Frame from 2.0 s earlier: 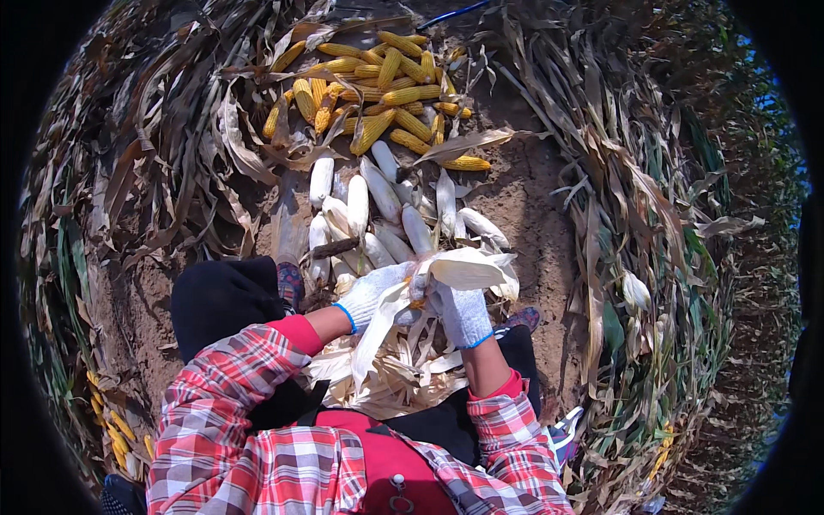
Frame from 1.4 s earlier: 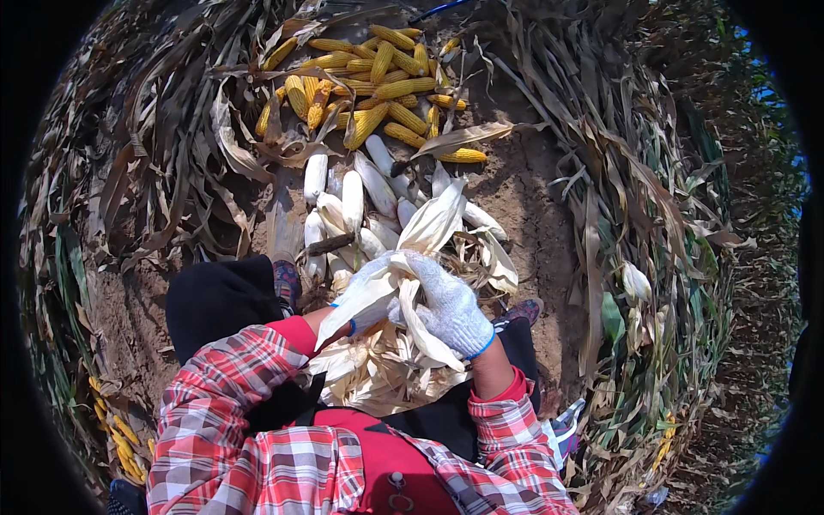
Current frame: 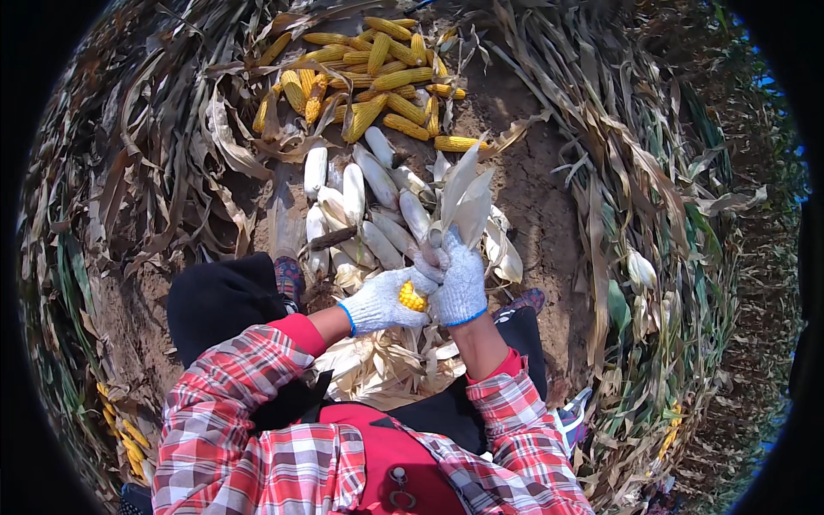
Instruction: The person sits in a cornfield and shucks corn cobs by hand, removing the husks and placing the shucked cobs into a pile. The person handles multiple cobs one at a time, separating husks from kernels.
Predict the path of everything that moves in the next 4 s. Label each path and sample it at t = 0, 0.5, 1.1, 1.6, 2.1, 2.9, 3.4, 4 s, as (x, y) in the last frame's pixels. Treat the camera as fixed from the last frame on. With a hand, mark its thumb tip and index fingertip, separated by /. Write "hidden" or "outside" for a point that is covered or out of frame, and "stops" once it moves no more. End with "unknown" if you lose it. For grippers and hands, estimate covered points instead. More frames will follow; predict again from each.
yellow corn cob: (412, 296) (389, 282) (394, 267) (447, 133) (443, 80) stops
corn ear in pale husk with dark silk: (381, 245) (381, 245) (381, 245) (381, 245) (381, 245) (359, 246) (330, 252) (344, 237)
bunch of pale corn husks: (465, 206) (502, 196) hidden hidden hidden hidden hidden hidden
left hand: (427, 324)/(429, 292) (411, 268)/(400, 256) (374, 217)/(370, 208) (434, 289)/(435, 286) (441, 349)/(439, 338) (410, 378)/(409, 371) (395, 392)/(389, 389) (400, 388)/(389, 383)
right hand: (453, 224)/(434, 238) (490, 218)/(477, 233) (380, 282)/(379, 278) (445, 128)/(436, 134) (435, 229)/(442, 230) (353, 237)/(357, 247) (343, 224)/(340, 235) (368, 228)/(362, 233)

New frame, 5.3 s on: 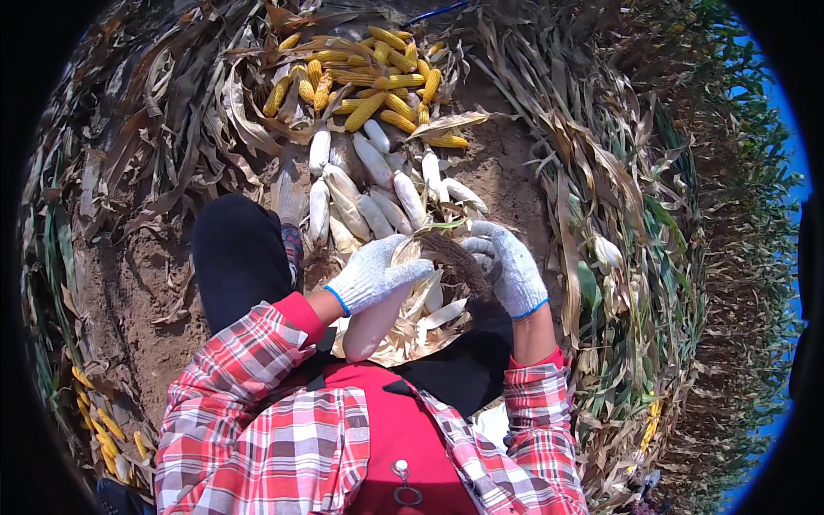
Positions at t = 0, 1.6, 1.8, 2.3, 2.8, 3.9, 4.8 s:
corn ear in pale husk with dark silk: (380, 309) (394, 296) (392, 298) (456, 272) (375, 258) (362, 248) (344, 241)
pale corn husk leaf: hidden hidden hidden hidden (424, 244) (412, 244) (408, 248)
left hand: (430, 266)/(418, 247) (363, 243)/(379, 251) (369, 251)/(376, 261) (368, 308)/(360, 322) (391, 272)/(386, 257) (358, 224)/(378, 232) (338, 217)/(358, 220)
right hand: (493, 231)/(474, 228) (414, 286)/(385, 275) (405, 286)/(383, 283) (478, 261)/(447, 256) (419, 259)/(402, 260) (392, 274)/(395, 260) (394, 273)/(390, 269)

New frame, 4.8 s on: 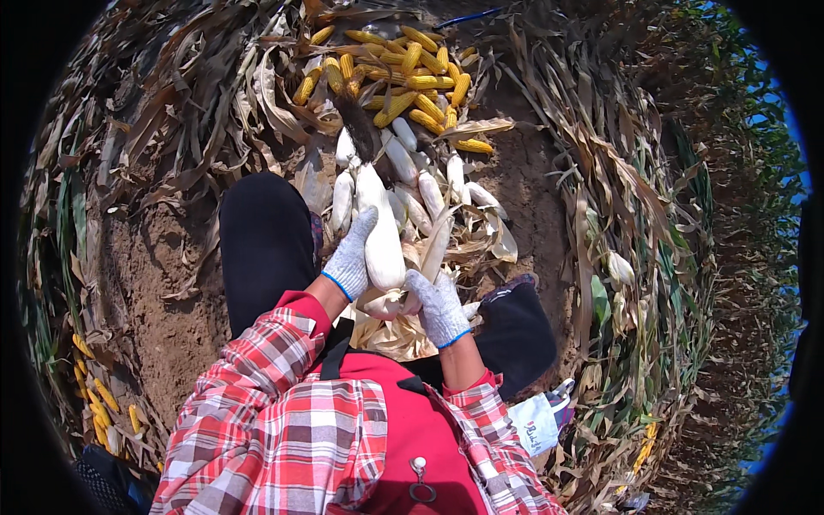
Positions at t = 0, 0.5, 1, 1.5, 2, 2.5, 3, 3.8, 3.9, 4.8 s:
corn ear in pale husk with dark silk: (379, 232) (384, 240) (364, 226) (379, 234) (388, 243) (372, 226) (365, 223) (395, 248) (403, 247) (412, 292)
long corn husk leaf with green tip: hidden hidden hidden hidden hidden hidden hidden (411, 202) (529, 216) hidden
left hand: (370, 209)/(388, 215) (385, 222)/(397, 232) (358, 203)/(377, 213) (386, 223)/(390, 226) (401, 235)/(398, 229) (363, 209)/(366, 207) (377, 213)/(367, 204) (399, 234)/(412, 236) (398, 234)/(418, 243) (413, 274)/(414, 268)
right hand: (420, 270)/(415, 266) (420, 274)/(423, 286) (388, 296)/(402, 270) (377, 303)/(383, 292) (380, 320)/(394, 318) (403, 294)/(416, 281) (411, 292)/(417, 272) (450, 250)/(442, 271) (465, 249)/(456, 279) (444, 260)/(421, 246)

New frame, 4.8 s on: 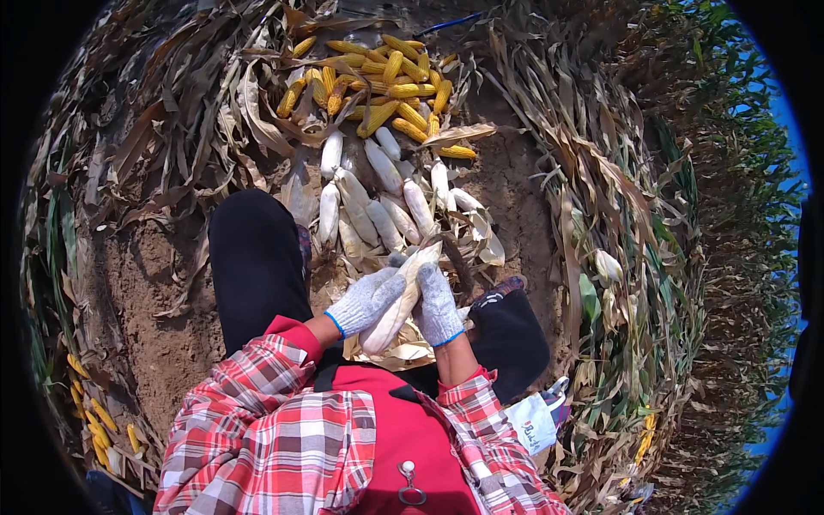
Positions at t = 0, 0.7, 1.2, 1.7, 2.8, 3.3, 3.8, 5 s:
corn ear in pale husk with dark silk: (399, 300) (376, 314) (367, 295) (344, 248) (368, 303) (379, 271) (418, 230) (456, 215)
left hand: (399, 282)/(400, 276) (372, 288)/(374, 286) (368, 265)/(379, 267) (322, 209)/(325, 205) (380, 277)/(376, 265) (376, 226)/(380, 222) (431, 162)/(429, 171) (445, 172)/(438, 181)
right hand: (429, 267)/(406, 254) (401, 298)/(396, 301) (397, 293)/(397, 289) (440, 308)/(445, 308) (367, 310)/(361, 300) (381, 279)/(371, 263) (420, 238)/(408, 218) (504, 197)/(467, 187)

